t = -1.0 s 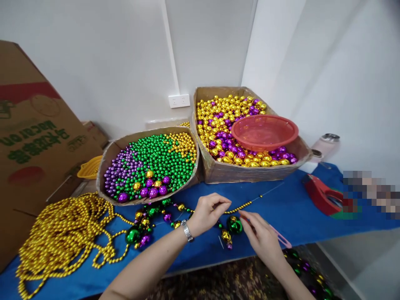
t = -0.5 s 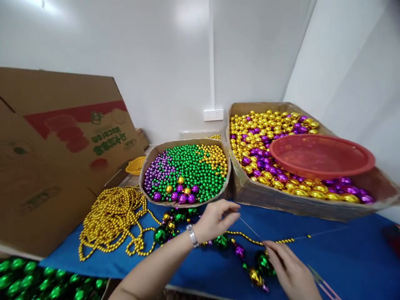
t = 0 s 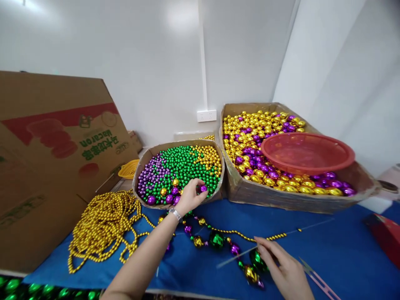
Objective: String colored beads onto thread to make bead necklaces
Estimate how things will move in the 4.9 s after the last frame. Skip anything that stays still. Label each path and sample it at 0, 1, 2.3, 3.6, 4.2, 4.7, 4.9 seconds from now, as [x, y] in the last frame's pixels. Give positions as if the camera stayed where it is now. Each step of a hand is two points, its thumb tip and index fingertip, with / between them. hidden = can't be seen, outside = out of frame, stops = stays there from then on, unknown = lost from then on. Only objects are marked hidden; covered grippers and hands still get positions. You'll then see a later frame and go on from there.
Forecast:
long thin beading needle: [238, 256] [242, 227] [248, 232] [241, 220] [261, 217] [261, 212] [266, 213]
large shiny purple bead: [203, 189] [223, 202] [235, 217] [254, 233] [268, 224] [256, 221] [256, 222]
small shiny green bead: hidden hidden hidden [223, 199] [254, 209] hidden hidden
left hand: [206, 192]/[205, 186] [223, 200]/[219, 195] [241, 220]/[225, 195] [222, 195]/[223, 195] [254, 206]/[252, 203] [257, 211]/[259, 213] [259, 217]/[262, 219]
right hand: [261, 248]/[255, 240] [257, 252]/[255, 257] [258, 247]/[251, 238] [261, 245]/[255, 240] [272, 229]/[265, 229] [261, 219]/[258, 214] [268, 219]/[261, 210]

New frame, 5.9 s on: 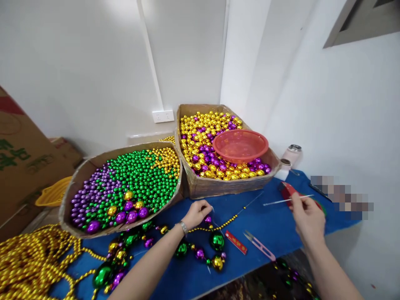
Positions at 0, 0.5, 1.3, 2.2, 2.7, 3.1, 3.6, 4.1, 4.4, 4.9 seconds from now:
green, purple and gold bead necklace: [172, 247] [185, 249] outside [140, 261] outside outside outside outside outside outside
long thin beading needle: [261, 215] [283, 231] stops
large shiny purple bead: [208, 220] [210, 219] [193, 231] [189, 249] [186, 261] [182, 265] [177, 266] [177, 262] [178, 259] hidden
left hand: [213, 206]/[212, 212] [212, 200]/[214, 204] [209, 209]/[205, 218] [216, 232]/[216, 237] [204, 241]/[207, 247] [198, 241]/[202, 246] [198, 248]/[199, 254] [210, 251]/[212, 253] [195, 234]/[197, 243] [192, 240]/[205, 228]

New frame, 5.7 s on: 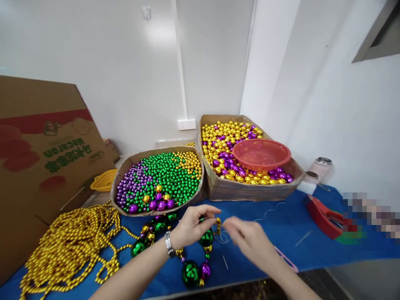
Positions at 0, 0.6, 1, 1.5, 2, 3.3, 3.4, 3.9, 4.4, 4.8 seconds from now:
green, purple and gold bead necklace: [184, 247] [186, 248] [184, 250] [186, 245] [191, 234] [151, 159] [151, 173] [192, 249] [200, 238] [202, 240]
large shiny purple bead: hidden hidden hidden hidden [205, 202] [125, 11] [131, 39] [184, 151] [189, 180] [192, 198]
small shiny green bead: hidden hidden hidden hidden hidden outside outside [184, 138] hidden hidden
left hand: [217, 219]/[221, 213] [210, 219]/[218, 214] [198, 213]/[199, 223] [205, 203]/[206, 212] [209, 176]/[208, 186] unknown
right hand: [224, 224]/[221, 228] [217, 219]/[219, 228] [219, 221]/[219, 231] [244, 199]/[243, 207] [222, 193]/[218, 187] unknown

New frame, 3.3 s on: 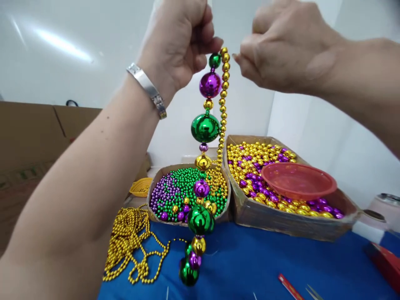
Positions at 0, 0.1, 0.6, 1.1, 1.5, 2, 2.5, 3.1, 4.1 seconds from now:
green, purple and gold bead necklace: [206, 171] [207, 181] [239, 253] [241, 249] [242, 253] [236, 254] [236, 268] [231, 268] [230, 264]
large shiny purple bead: [210, 85] [210, 98] [230, 168] [230, 193] [230, 211] [230, 231] hidden hidden hidden
small shiny green bead: [215, 60] [216, 74] [231, 157] hidden hidden hidden hidden hidden hidden
right hand: [238, 57]/[255, 52] [238, 74]/[252, 72] [252, 151]/[259, 159] [262, 187]/[270, 200] [255, 217]/[247, 226] [242, 216]/[237, 206] [246, 234]/[239, 233] [236, 234]/[232, 237] [231, 224]/[231, 229]

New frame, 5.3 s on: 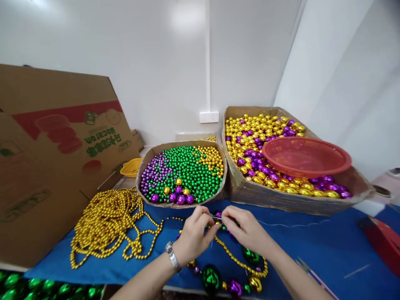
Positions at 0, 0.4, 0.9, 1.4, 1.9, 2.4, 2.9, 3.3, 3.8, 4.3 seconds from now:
large shiny purple bead: hidden hidden hidden [205, 225] [203, 238] [202, 236] hidden hidden hidden hidden
left hand: [216, 226]/[218, 223] [218, 225]/[221, 219] [189, 211]/[190, 223] [192, 206]/[204, 213] [210, 211]/[213, 217] [206, 208]/[209, 213] [212, 213]/[211, 224] [206, 212]/[207, 219] [197, 213]/[198, 222] [197, 216]/[200, 224]
right hand: [222, 216]/[224, 226] [222, 217]/[224, 227] [237, 200]/[234, 208] [233, 215]/[232, 220] [221, 201]/[214, 197] [216, 216]/[212, 220] [207, 218]/[206, 227] [220, 219]/[221, 227] [238, 198]/[235, 205] [221, 218]/[221, 220]

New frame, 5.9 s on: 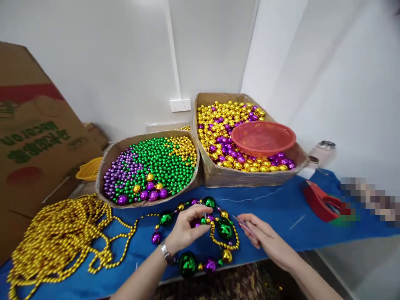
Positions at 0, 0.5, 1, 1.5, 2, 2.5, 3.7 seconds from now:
green, purple and gold bead necklace: [197, 236] [195, 238] [196, 236] [197, 237] [196, 240] [195, 240] [198, 248]
large shiny purple bead: [198, 226] [199, 230] [196, 224] [198, 225] [199, 224] [200, 225] [198, 208]
small shiny green bead: [203, 221] [206, 226] [202, 220] [205, 223] [206, 223] [207, 224] [206, 204]
pink thread snips: [245, 224] [223, 221] [264, 222] [279, 232] stops
red lighter: [250, 233] [250, 233] [250, 233] [242, 217] [224, 212] [221, 212] [252, 234]
left hand: [211, 226]/[212, 211] [213, 235]/[217, 214] [207, 226]/[209, 206] [209, 229]/[213, 207] [210, 234]/[213, 199] [210, 236]/[213, 197] [212, 214]/[209, 172]
right hand: [247, 220]/[239, 220] [218, 223]/[216, 230] [261, 219]/[258, 215] [239, 219]/[234, 216] [214, 212]/[221, 218] [212, 215]/[218, 217] [241, 223]/[238, 213]

